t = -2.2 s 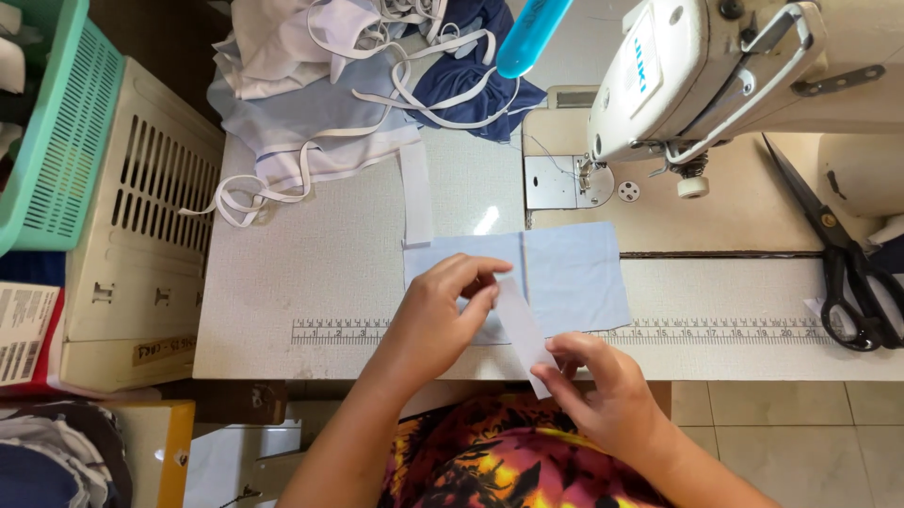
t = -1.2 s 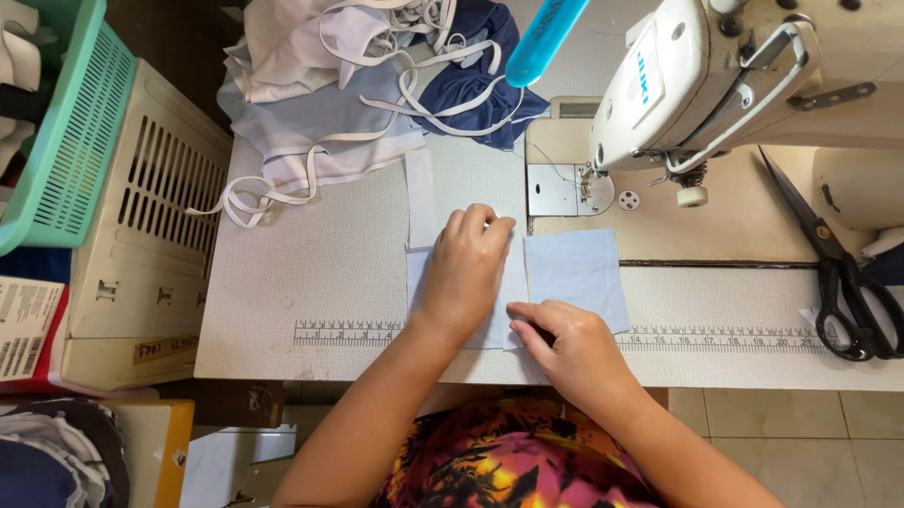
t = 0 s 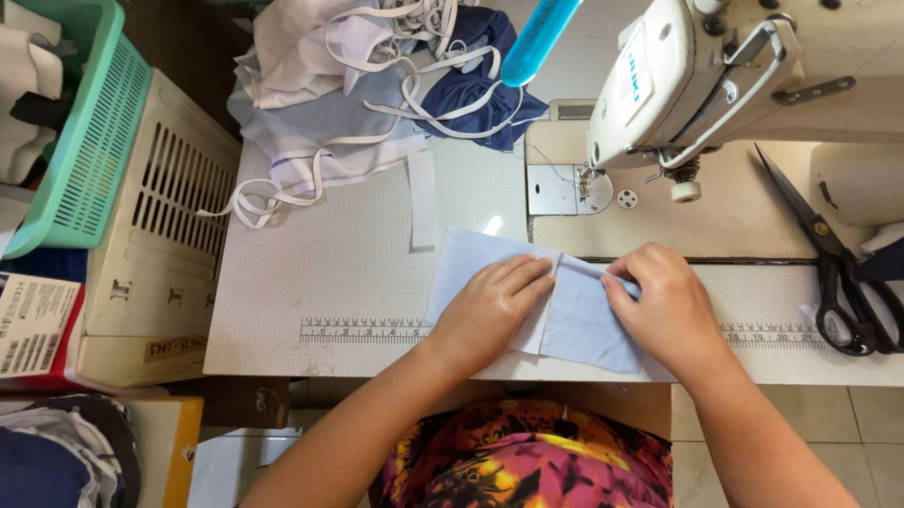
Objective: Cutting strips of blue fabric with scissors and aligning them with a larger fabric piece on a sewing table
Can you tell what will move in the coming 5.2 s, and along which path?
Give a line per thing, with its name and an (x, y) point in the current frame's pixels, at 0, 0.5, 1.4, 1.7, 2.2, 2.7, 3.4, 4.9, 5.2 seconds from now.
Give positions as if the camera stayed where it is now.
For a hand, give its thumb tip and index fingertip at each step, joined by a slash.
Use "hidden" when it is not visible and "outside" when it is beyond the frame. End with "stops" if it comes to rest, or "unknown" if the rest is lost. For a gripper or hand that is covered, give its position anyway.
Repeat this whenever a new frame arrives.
light blue fabric piece: (551, 301) (586, 291) (567, 282) (561, 298) (563, 304) (563, 303) (553, 297) (553, 290) (562, 293)
white fabric strip: (540, 310) (575, 297) (560, 294) (555, 319) (552, 321) (580, 315) (571, 299) (565, 284) (577, 283)
left hand: (530, 295)/(552, 277) (572, 273)/(607, 276) (562, 258)/(576, 221) (557, 279)/(575, 247) (569, 274)/(588, 244) (581, 279)/(588, 229) (574, 266)/(585, 214) (577, 252)/(585, 202) (563, 278)/(578, 250)
right hand: (604, 279)/(612, 272) (653, 321)/(660, 311) (576, 327)/(587, 282) (563, 362)/(578, 310) (556, 369)/(585, 310) (616, 255)/(617, 218) (619, 243)/(595, 211) (645, 249)/(623, 217) (629, 307)/(628, 284)

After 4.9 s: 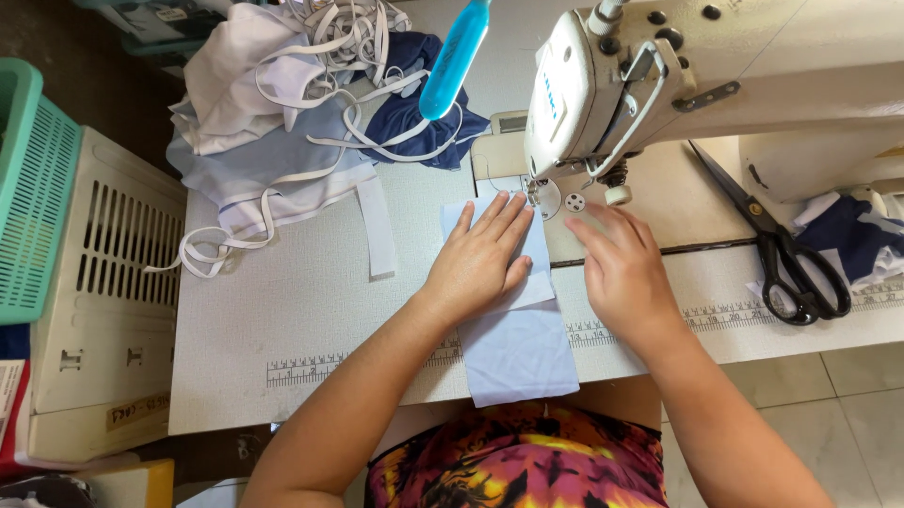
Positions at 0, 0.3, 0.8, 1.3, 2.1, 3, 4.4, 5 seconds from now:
white fabric strip: (523, 292) (531, 290) (503, 298) (501, 292) (506, 291) (516, 291) (538, 287) (539, 287)
left hand: (529, 259)/(531, 210) (518, 287)/(528, 258) (462, 323)/(460, 307) (461, 314)/(460, 305) (467, 309)/(475, 302) (502, 294)/(502, 278) (530, 273)/(525, 223) (529, 277)/(525, 221)
right hand: (591, 249)/(567, 220) (582, 307)/(578, 285) (546, 290)/(547, 281) (545, 286)/(540, 282) (549, 294)/(544, 286) (548, 297)/(545, 288) (549, 324)/(563, 298) (558, 329)/(559, 303)

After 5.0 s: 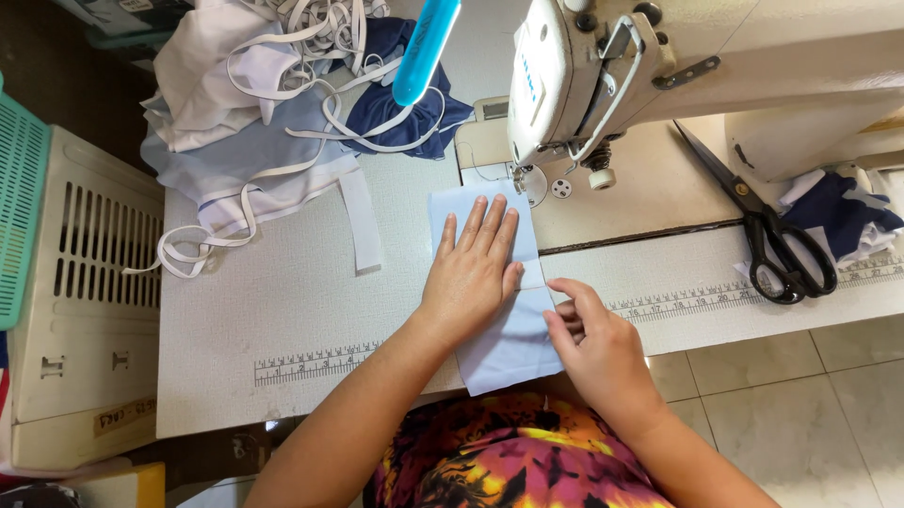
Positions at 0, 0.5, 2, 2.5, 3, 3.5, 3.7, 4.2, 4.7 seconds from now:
light blue fabric piece: (500, 288) (498, 286) (494, 283) (495, 283) (491, 252) (489, 227) (490, 221) (491, 220) (482, 204)
white fabric strip: (530, 275) (529, 273) (525, 271) (526, 269) (523, 242) (521, 212) (520, 207) (520, 205) (480, 211)
left hand: (519, 265)/(513, 209) (518, 265)/(511, 209) (514, 263)/(505, 203) (514, 259)/(503, 202) (512, 230)/(497, 179) (509, 205)/(486, 147) (509, 201)/(485, 137) (506, 195)/(494, 132) (538, 311)/(535, 258)
right hand: (549, 318)/(550, 292) (542, 339)/(531, 312) (543, 336)/(530, 306) (546, 332)/(534, 302) (543, 304)/(534, 270) (544, 279)/(530, 245) (540, 273)/(534, 236) (541, 277)/(534, 237) (538, 224)/(534, 207)

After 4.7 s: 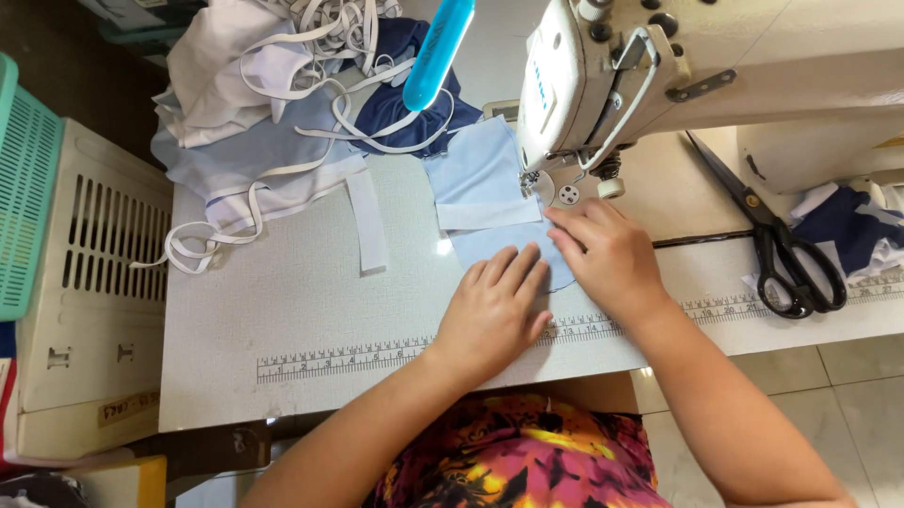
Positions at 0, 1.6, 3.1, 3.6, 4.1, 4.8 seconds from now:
left hand: (546, 316)/(545, 262) (542, 309)/(540, 261) (546, 310)/(544, 262) (543, 311)/(543, 264) (537, 318)/(539, 276) (535, 331)/(536, 282)

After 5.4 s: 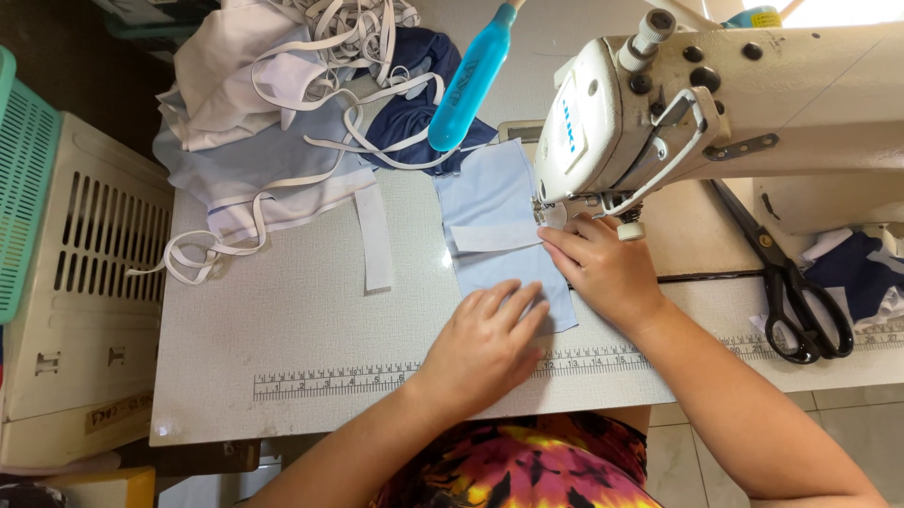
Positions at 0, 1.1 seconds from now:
left hand: (534, 350)/(542, 305) (537, 284)/(539, 236)
right hand: (550, 241)/(543, 233) (545, 300)/(548, 272)

